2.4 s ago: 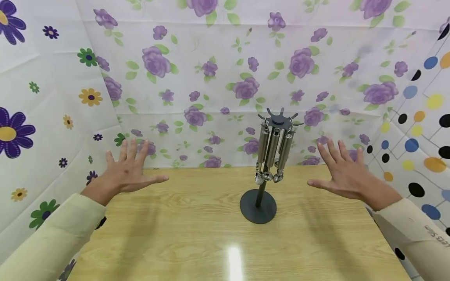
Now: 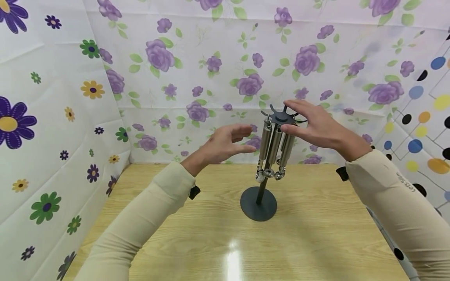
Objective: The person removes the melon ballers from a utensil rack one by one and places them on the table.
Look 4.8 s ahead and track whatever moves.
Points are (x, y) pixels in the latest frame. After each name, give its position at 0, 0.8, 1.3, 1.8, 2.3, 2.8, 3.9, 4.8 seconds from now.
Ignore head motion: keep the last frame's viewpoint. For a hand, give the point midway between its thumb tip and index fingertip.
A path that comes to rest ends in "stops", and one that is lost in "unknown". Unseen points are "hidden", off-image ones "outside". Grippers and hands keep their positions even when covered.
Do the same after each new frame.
small steel fruit scoop: hidden hidden hidden hidden (258, 134) (246, 136) (199, 160) (199, 182)
left hand: (251, 138) (258, 130) (262, 131) (265, 130) (258, 127) (246, 127) (200, 150) (201, 168)

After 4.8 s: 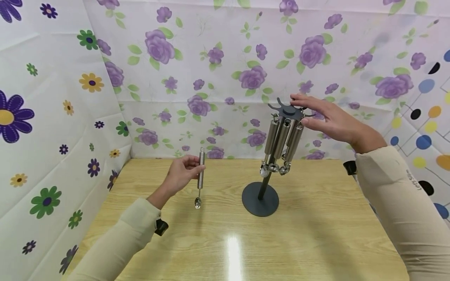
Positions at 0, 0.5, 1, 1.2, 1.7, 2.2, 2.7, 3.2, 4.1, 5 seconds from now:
small steel fruit scoop: (200, 178) (210, 189) (214, 192) (215, 193) (220, 195) (221, 200) (224, 201) stops
left hand: (202, 163) (212, 174) (215, 177) (217, 179) (220, 181) (221, 187) (224, 189) (223, 191) (222, 185) (243, 157)

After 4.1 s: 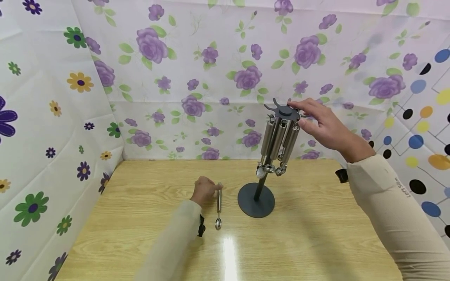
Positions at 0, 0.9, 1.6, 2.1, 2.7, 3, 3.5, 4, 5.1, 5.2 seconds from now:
large steel scoop: (265, 146) (265, 146) (265, 146) (265, 146) (266, 147) (261, 147) (244, 150) (224, 163) (204, 187) (204, 189)
left hand: (217, 186) (239, 159) (255, 144) (267, 140) (265, 140) (261, 139) (244, 142) (225, 155) (205, 176) (205, 177)

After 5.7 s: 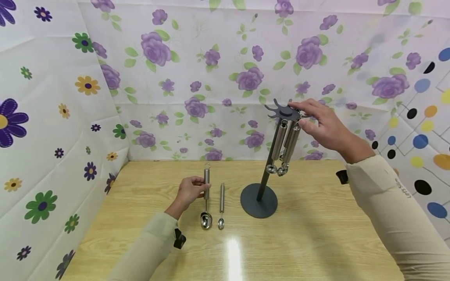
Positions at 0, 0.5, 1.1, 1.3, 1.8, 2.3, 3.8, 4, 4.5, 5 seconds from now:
large steel scoop: (207, 195) (206, 196) (206, 202) (207, 205) (206, 207) (206, 207) (210, 215) stops
left hand: (207, 183) (206, 183) (206, 189) (207, 191) (208, 195) (209, 196) (208, 187) (212, 183) (224, 168) (230, 162)

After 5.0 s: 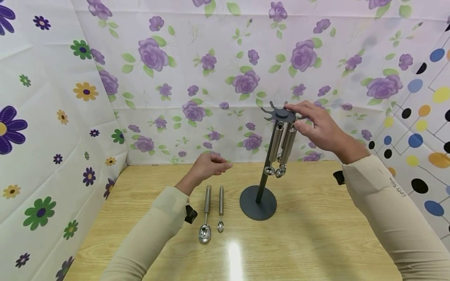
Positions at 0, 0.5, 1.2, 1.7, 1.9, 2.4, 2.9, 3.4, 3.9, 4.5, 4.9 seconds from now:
round steel melon baller: (275, 148) (275, 148) (275, 148) (275, 148) (274, 149) (274, 150) (272, 152) (265, 154) (246, 159) (227, 168) (221, 173)
left hand: (228, 164) (237, 157) (259, 150) (270, 146) (273, 147) (274, 148) (272, 150) (265, 151) (246, 156) (227, 162) (221, 166)

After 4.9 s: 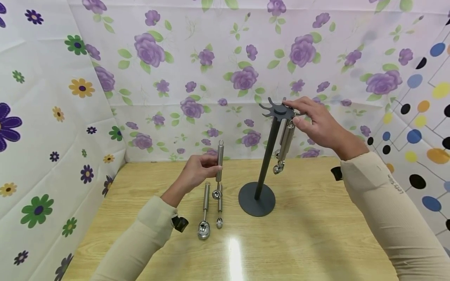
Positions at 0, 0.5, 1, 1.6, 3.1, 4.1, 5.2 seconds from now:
round steel melon baller: (219, 170) (212, 178) (203, 183) (197, 192) (192, 202) (191, 205) (191, 206)
left hand: (219, 164) (213, 169) (205, 176) (197, 183) (192, 193) (192, 198) (186, 193)

